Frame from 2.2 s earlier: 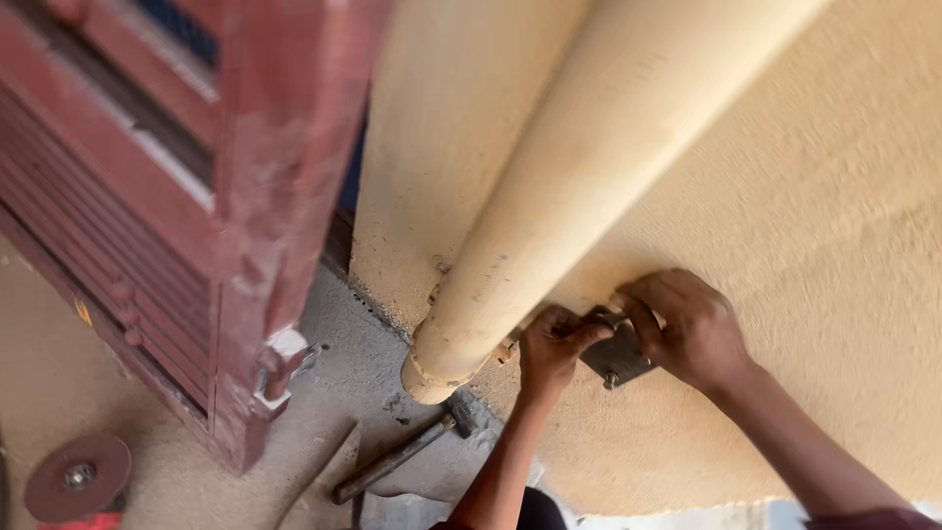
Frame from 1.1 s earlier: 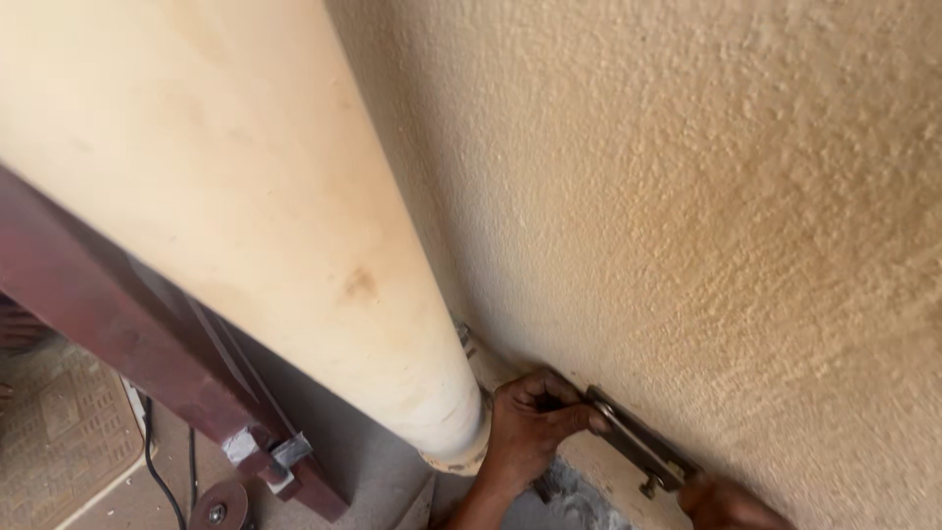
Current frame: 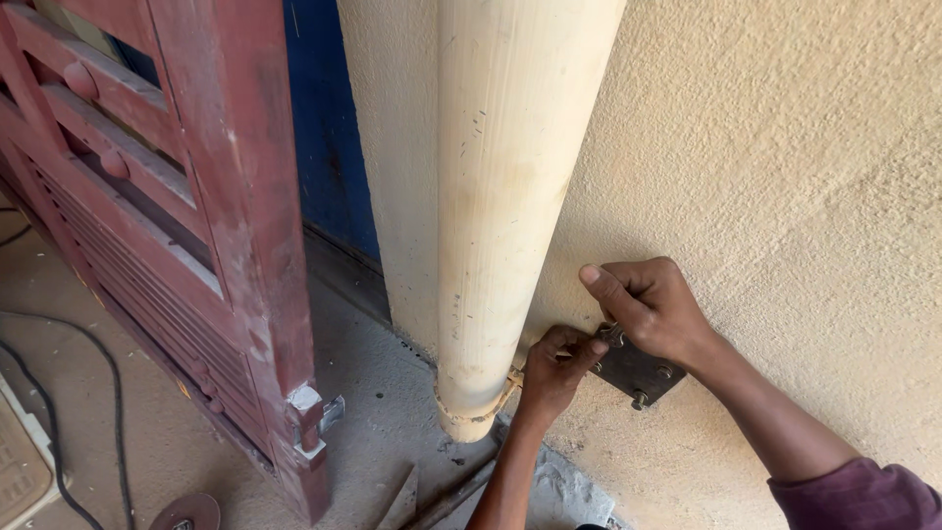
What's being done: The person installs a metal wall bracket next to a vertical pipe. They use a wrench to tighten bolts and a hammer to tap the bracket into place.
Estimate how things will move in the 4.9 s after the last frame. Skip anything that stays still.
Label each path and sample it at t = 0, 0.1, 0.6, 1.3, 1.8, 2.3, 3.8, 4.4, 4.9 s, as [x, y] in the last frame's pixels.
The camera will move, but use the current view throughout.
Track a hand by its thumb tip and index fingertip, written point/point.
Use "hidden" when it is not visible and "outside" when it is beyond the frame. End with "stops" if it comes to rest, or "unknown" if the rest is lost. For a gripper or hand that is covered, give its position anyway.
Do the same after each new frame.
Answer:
metal wrench: [617, 327] [611, 325] [636, 332] [634, 303] [633, 317] [635, 347] [571, 355] [617, 384] [597, 380]
left hand: [607, 346]/[593, 347] [604, 342]/[588, 346] [610, 337]/[597, 343] [609, 338]/[595, 345] [605, 349]/[602, 349] [606, 349]/[602, 349] [582, 369]/[577, 368] [585, 366]/[584, 370] [582, 362]/[585, 376]
right hand: [596, 274]/[626, 322] [601, 281]/[628, 327] [652, 342]/[654, 379] [641, 287]/[638, 323] [658, 330]/[669, 366] [658, 365]/[667, 389] [550, 313]/[572, 343] [651, 403]/[648, 389] [602, 425]/[602, 417]

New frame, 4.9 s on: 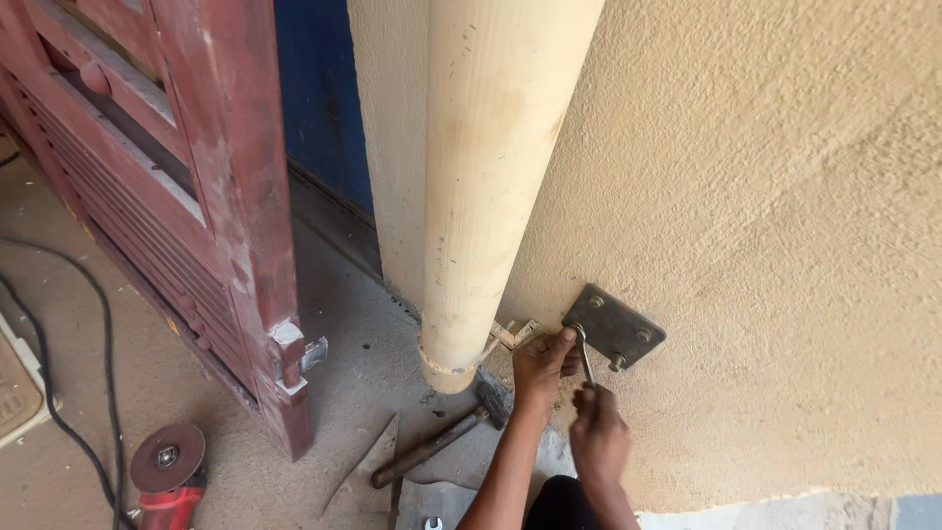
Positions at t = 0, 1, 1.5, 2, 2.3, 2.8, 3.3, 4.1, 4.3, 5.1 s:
metal wrench: [586, 361] [597, 336] [580, 324] [576, 325] [573, 322] [588, 337] [592, 345] [594, 351] [597, 345] [594, 366]
left hand: [572, 340]/[574, 355] [574, 345]/[581, 337] [575, 345]/[575, 342] [572, 340]/[576, 342] [575, 342]/[574, 339] [579, 346]/[582, 348] [571, 348]/[582, 363] [595, 348]/[617, 345] [611, 348]/[613, 360] [617, 382]/[615, 384]
right hand: [587, 404]/[587, 397] [624, 345]/[629, 337] [600, 312]/[595, 293] [587, 299]/[582, 279] [581, 299]/[578, 284] [602, 333]/[612, 322] [591, 347]/[610, 342] [620, 365]/[612, 340] [624, 379]/[630, 366] [611, 420]/[632, 415]

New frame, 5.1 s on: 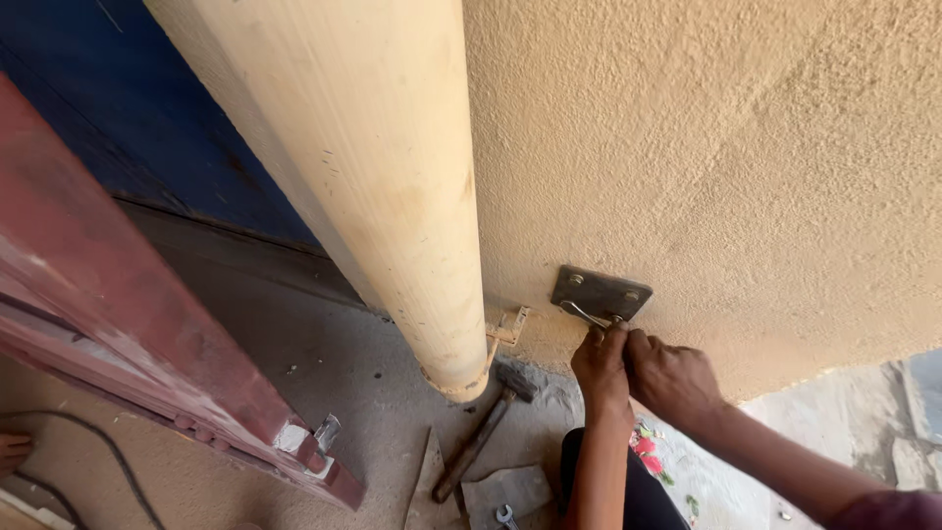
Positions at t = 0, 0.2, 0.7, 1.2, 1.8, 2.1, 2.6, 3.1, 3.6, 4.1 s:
metal wrench: [596, 321] [597, 332] [602, 323] [582, 346] [593, 359] [632, 347] [586, 314] [589, 321] [612, 352] [586, 333]
left hand: [624, 335]/[624, 337] [622, 337]/[625, 346] [633, 348]/[568, 326] [600, 345]/[548, 318] [592, 351]/[556, 333] [571, 345]/[574, 332] [560, 327]/[565, 321] [583, 308]/[551, 331] [619, 339]/[564, 330] [593, 327]/[550, 314]
right hand: [629, 369]/[647, 357] [628, 365]/[641, 365] [628, 361]/[630, 355] [580, 368]/[583, 361] [604, 381]/[602, 380] [657, 364]/[663, 360] [607, 319]/[627, 308] [612, 324]/[622, 314] [647, 373]/[652, 374] [612, 359]/[625, 362]

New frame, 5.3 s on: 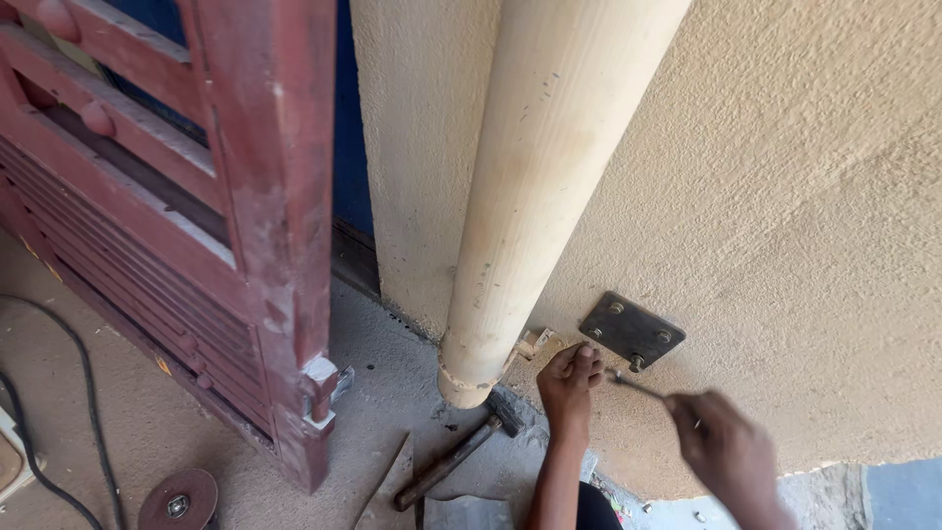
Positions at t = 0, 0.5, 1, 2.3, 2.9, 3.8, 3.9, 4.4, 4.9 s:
metal wrench: [643, 389] [608, 327] [616, 354] [593, 374] [639, 365] [615, 360] [615, 362] [617, 371] [617, 376]
left hand: [586, 350]/[591, 347] [585, 341]/[590, 335] [587, 337]/[589, 334] [595, 356]/[590, 339] [589, 354]/[598, 354] [594, 344]/[589, 340] [595, 344]/[586, 340] [602, 347]/[576, 341] [608, 354]/[582, 342]
right hand: [669, 409]/[672, 407] [632, 333]/[649, 335] [631, 364]/[644, 372] [593, 388]/[590, 400] [652, 378]/[655, 375] [623, 372]/[638, 383] [620, 373]/[633, 389] [616, 382]/[629, 388] [612, 380]/[621, 422]

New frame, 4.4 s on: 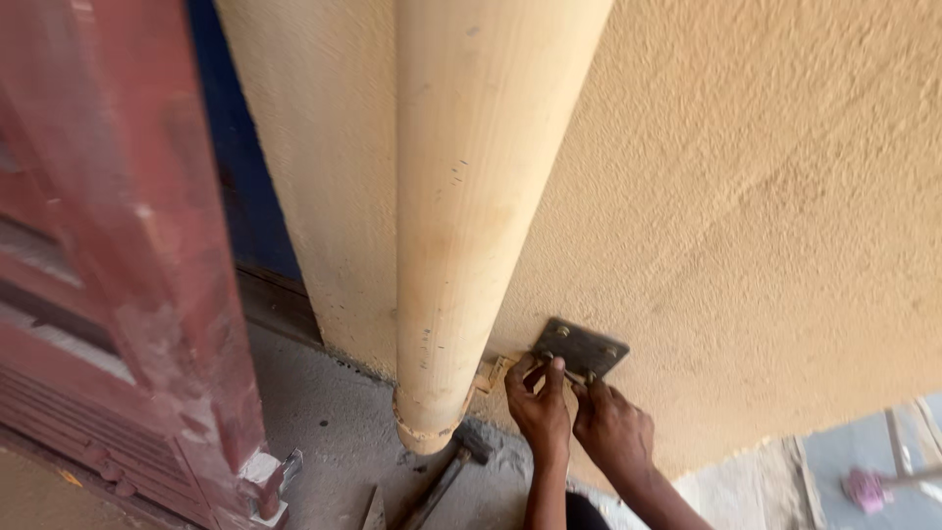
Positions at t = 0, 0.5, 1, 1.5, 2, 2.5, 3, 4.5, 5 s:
metal wrench: [574, 377] [574, 382] [573, 389] [569, 384] [558, 378] [612, 428] [550, 392] [622, 398] [615, 388]
left hand: [556, 358]/[531, 354] [563, 364]/[536, 354] [558, 364]/[538, 353] [560, 365]/[538, 352] [565, 370]/[539, 357] [604, 409]/[604, 402] [554, 389]/[549, 381] [579, 392]/[583, 380] [578, 388]/[576, 374]
right hand: [574, 389]/[587, 391] [570, 388]/[584, 426] [561, 388]/[575, 429] [561, 389]/[559, 412] [549, 395]/[545, 399] [604, 445]/[606, 464] [544, 424]/[551, 395] [639, 401]/[655, 407] [626, 394]/[639, 393]

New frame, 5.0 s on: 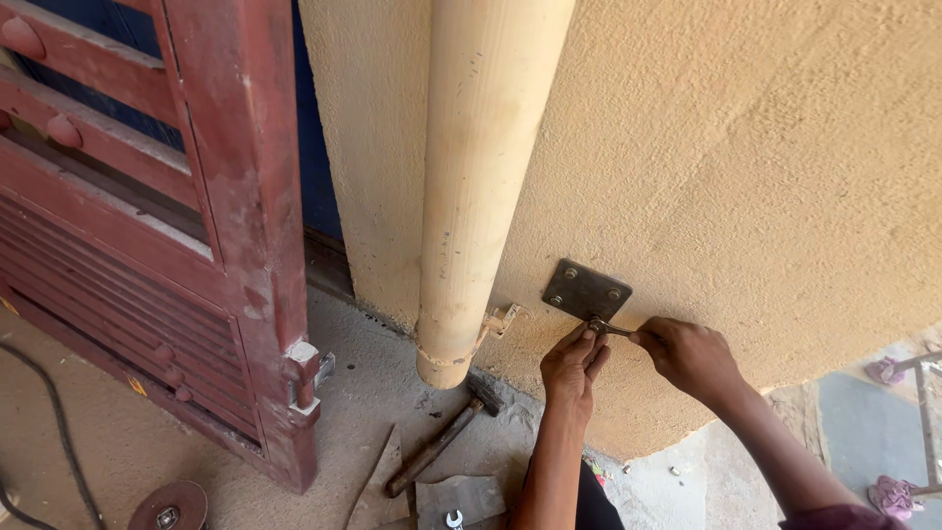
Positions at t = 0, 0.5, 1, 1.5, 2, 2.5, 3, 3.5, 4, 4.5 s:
metal wrench: [623, 333] [620, 339] [612, 342] [604, 336] [648, 337] [659, 333] [650, 325] [643, 328] [639, 324] [632, 321]
left hand: [590, 336]/[590, 326] [591, 335]/[588, 327] [589, 337]/[586, 330] [586, 335]/[585, 331] [618, 342]/[601, 324] [626, 333]/[608, 326] [645, 346]/[610, 339] [628, 338]/[602, 330] [596, 327]/[595, 321] [594, 328]/[592, 322]
right hand: [632, 337]/[645, 339] [632, 347]/[642, 350] [613, 348]/[636, 368] [607, 349]/[634, 369] [718, 317]/[678, 329] [737, 327]/[695, 347] [726, 326]/[689, 341] [708, 317]/[677, 340] [726, 314]/[687, 334] [707, 311]/[672, 321]

